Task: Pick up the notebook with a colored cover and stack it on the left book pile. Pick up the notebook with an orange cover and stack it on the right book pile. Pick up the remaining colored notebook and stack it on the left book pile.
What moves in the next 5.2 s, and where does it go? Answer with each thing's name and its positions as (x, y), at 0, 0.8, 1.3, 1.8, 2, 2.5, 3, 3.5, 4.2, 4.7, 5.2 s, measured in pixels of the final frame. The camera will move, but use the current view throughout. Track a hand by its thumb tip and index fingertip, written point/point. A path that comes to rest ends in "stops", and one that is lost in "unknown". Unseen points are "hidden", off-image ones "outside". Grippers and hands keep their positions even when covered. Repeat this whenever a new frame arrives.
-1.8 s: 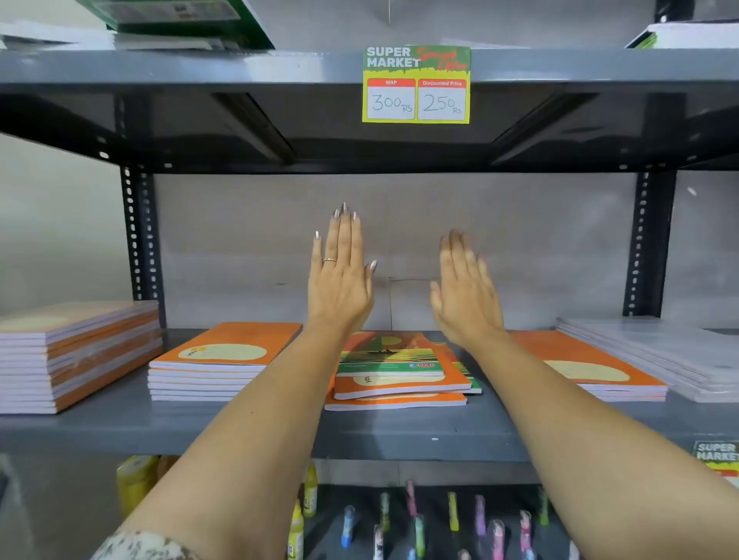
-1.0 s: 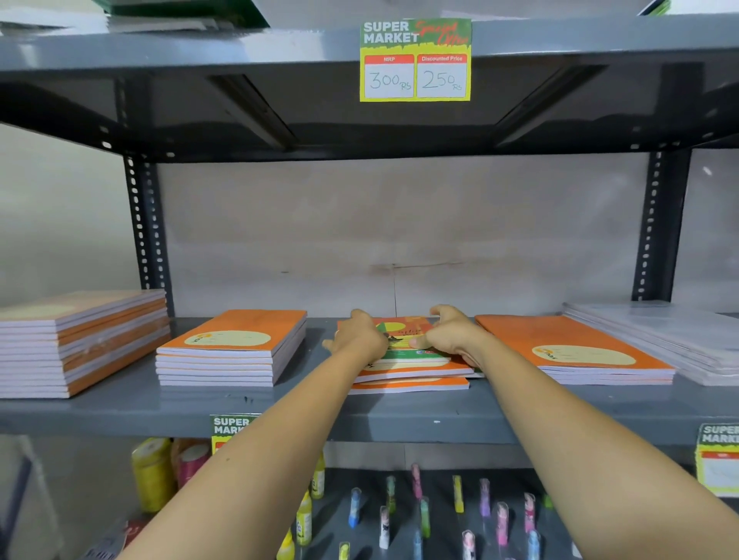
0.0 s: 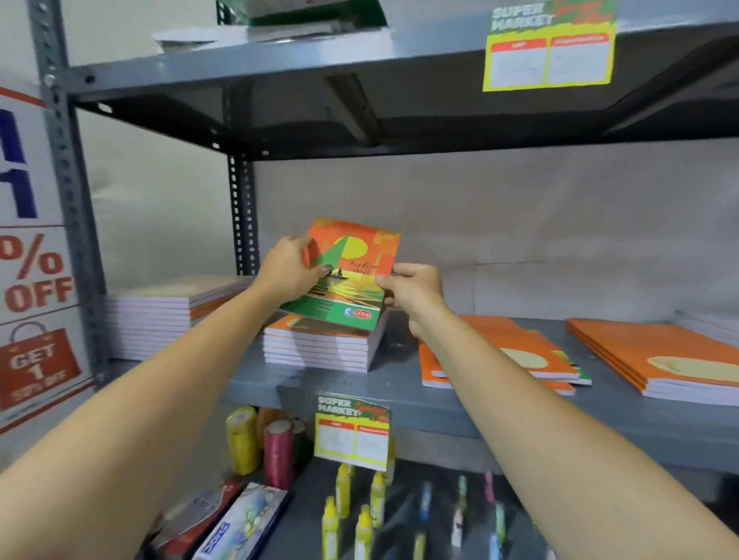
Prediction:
colorful sailboat notebook: (345, 274) (330, 316) (323, 316) stops
large orange notebook: (499, 346) (499, 346) (488, 344) (492, 344) (491, 338) (506, 254) (612, 271) (682, 351) stops
colorful sailboat notebook: (572, 367) (572, 367) (572, 367) (572, 367) (572, 367) (572, 367) (572, 367) (572, 367) (572, 367) (522, 352) (539, 254)
left hand: (330, 266)/(313, 257) (318, 303)/(301, 301) (473, 333)/(439, 336) (464, 328)/(425, 303) (439, 319)/(445, 314) (439, 256)/(431, 233) (550, 266)/(556, 256) (599, 326)/(606, 321) (533, 292)/(519, 268) (504, 328)/(479, 324) (516, 263)/(485, 225)
right hand: (374, 281)/(379, 273) (371, 301)/(376, 321) (518, 339)/(515, 334) (526, 338)/(520, 323) (528, 342)/(529, 315) (557, 258)/(566, 227) (670, 263)/(666, 233) (708, 343)/(738, 347) (626, 302)/(619, 306) (534, 345)/(526, 341) (566, 276)/(573, 236)

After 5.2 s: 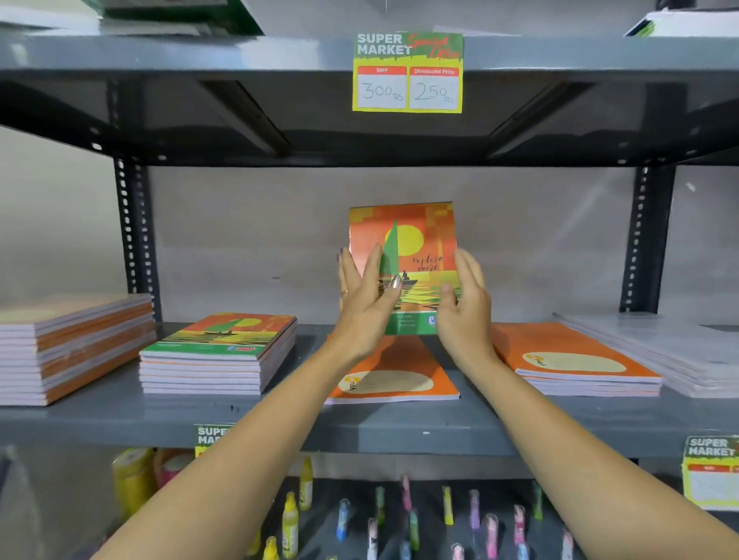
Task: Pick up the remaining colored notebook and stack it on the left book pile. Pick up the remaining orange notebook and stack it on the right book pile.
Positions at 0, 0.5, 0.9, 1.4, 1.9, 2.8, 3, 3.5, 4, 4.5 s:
colorful sailboat notebook: (404, 268) (279, 276) (228, 327) (247, 327) (228, 328) stops
large orange notebook: (390, 369) (390, 369) (390, 369) (390, 369) (380, 366) (377, 269) (388, 265) (558, 316) (561, 344) (558, 344)
left hand: (402, 275)/(377, 239) (276, 279)/(259, 238) (227, 294)/(221, 284) (233, 326)/(236, 319) (381, 372)/(379, 375) (334, 276)/(320, 251) (346, 273)/(328, 251) (514, 305)/(503, 303) (501, 319)/(492, 327) (523, 370)/(519, 347)
right hand: (451, 286)/(457, 249) (331, 294)/(337, 257) (261, 328)/(258, 317) (289, 322)/(289, 313) (404, 355)/(409, 364) (427, 273)/(435, 251) (441, 262)/(445, 239) (586, 300)/(600, 289) (592, 325)/(597, 316) (663, 386)/(646, 367)

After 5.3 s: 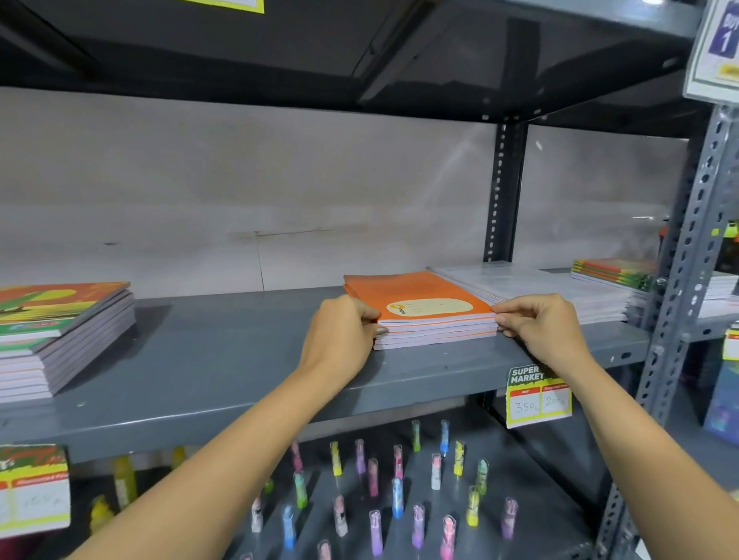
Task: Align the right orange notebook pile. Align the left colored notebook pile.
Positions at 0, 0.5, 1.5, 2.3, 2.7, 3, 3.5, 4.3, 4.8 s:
colorful sailboat notebook: (35, 309) (35, 309) (35, 309) (35, 309) (35, 309) (35, 309) (35, 309) outside outside
large orange notebook: (416, 297) (420, 296) (426, 297) (354, 306) stops
stack of large orange notebooks: (427, 329) (429, 328) (434, 327) (361, 338) stops
stack of small notebooks: (40, 364) (40, 364) (40, 364) (40, 364) (40, 364) (40, 364) (15, 368) outside outside
left hand: (379, 323)/(378, 318) (351, 271)/(362, 278) (375, 259)/(364, 282) (284, 264)/(284, 290) (279, 268)/(287, 288) (189, 298)/(182, 258) outside outside outside
right hand: (499, 317)/(493, 308) (477, 278)/(471, 273) (452, 269)/(446, 291) (389, 295)/(380, 299) (390, 303)/(384, 308) (429, 242)/(432, 236) outside/(13, 321) (17, 344)/(22, 323) (21, 340)/(27, 323)

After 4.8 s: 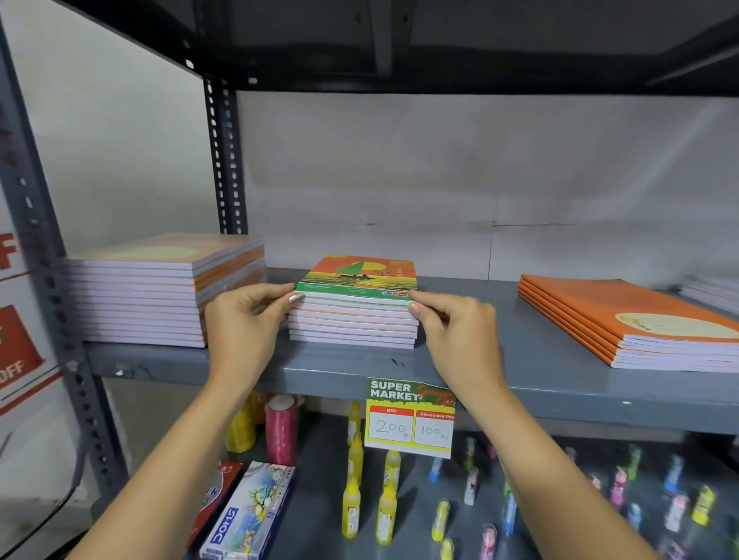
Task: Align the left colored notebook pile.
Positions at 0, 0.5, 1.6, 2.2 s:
colorful sailboat notebook: (359, 276) (360, 278) (447, 282) (463, 284)
stack of small notebooks: (354, 321) (355, 320) (451, 325) (468, 326)
left hand: (295, 292)/(290, 278) (259, 237)/(292, 254) (383, 243)/(429, 286) (417, 278)/(429, 294)
right hand: (417, 301)/(410, 288) (426, 266)/(436, 257) (487, 286)/(469, 291) (509, 284)/(497, 293)

